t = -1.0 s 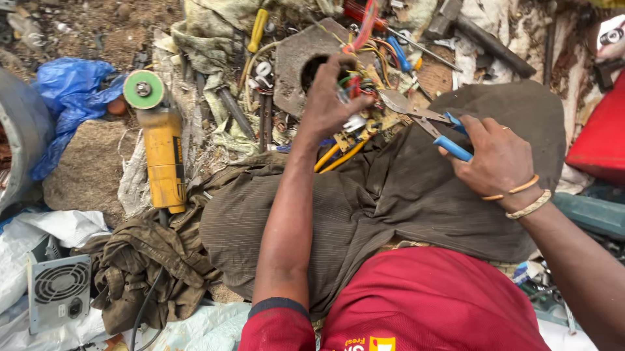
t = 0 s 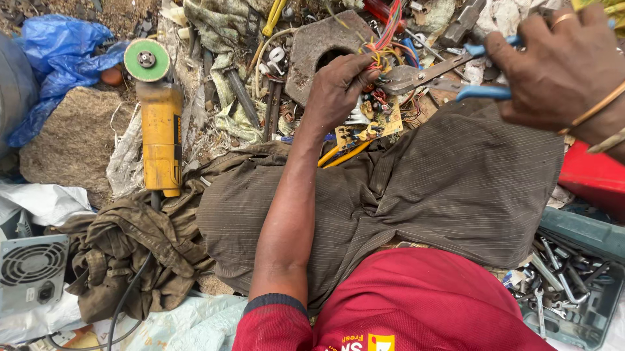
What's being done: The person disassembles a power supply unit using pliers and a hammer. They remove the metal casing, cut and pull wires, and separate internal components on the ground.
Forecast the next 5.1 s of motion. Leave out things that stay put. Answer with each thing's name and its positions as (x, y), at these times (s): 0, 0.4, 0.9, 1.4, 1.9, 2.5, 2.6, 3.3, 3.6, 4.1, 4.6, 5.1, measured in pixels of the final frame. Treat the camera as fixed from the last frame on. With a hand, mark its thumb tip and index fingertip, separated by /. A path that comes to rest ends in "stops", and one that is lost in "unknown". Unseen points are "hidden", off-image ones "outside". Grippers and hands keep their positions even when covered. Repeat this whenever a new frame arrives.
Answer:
blue-handled metal snips: (435, 78) (432, 71) (438, 86) (440, 113) (430, 119) (409, 135) (396, 131) (387, 125) (389, 138) (418, 161) (428, 138) (423, 128)
circuit board with colored wires: (369, 112) (365, 119) (361, 131) (361, 136) (352, 136) (350, 120) (335, 119) (332, 131) (332, 136) (348, 147) (349, 154) (356, 153)
left hand: (376, 74)/(375, 59) (377, 84)/(379, 70) (384, 93)/(387, 81) (387, 101)/(391, 92) (376, 101)/(380, 90) (346, 145)/(345, 79) (326, 127)/(323, 79) (328, 145)/(321, 98) (351, 148)/(324, 99) (361, 133)/(346, 104) (366, 130)/(359, 115) (376, 127)/(369, 116)
right hand: (496, 94)/(500, 40) (499, 60)/(475, 23) (509, 80)/(484, 45) (486, 126)/(467, 91) (479, 125)/(462, 103) (433, 166)/(442, 122) (423, 162)/(432, 112) (421, 141)/(427, 125) (411, 160)/(412, 122) (450, 186)/(457, 140) (481, 161)/(476, 113) (483, 148)/(474, 95)

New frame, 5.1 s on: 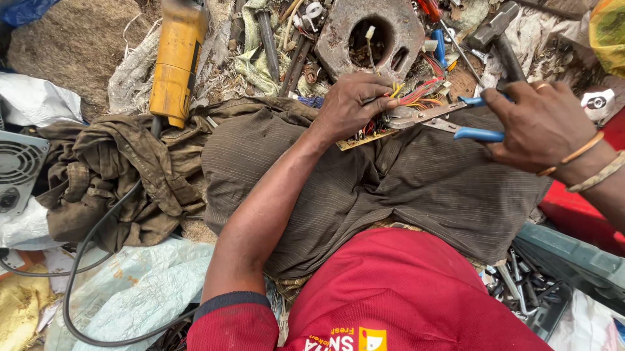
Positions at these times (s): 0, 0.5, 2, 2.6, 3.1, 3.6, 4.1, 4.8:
blue-handled metal snips: (436, 118) (437, 113) (395, 113) (378, 132) (404, 140) (393, 168) (384, 119) (385, 113)
circuit board with colored wires: (369, 128) (368, 123) (339, 106) (340, 127) (344, 119) (350, 106) (334, 98) (333, 99)
left hand: (396, 104)/(390, 93) (397, 98)/(394, 90) (353, 77)/(341, 67) (342, 78)/(328, 106) (359, 125)/(344, 93) (356, 87)/(351, 80) (333, 71)/(331, 70) (331, 68)/(333, 72)
right hand: (489, 146)/(492, 94) (487, 133)/(489, 93) (429, 136)/(434, 95) (416, 148)/(418, 131) (446, 172)/(447, 132) (433, 194)/(440, 154) (426, 152)/(437, 113) (421, 151)/(433, 111)

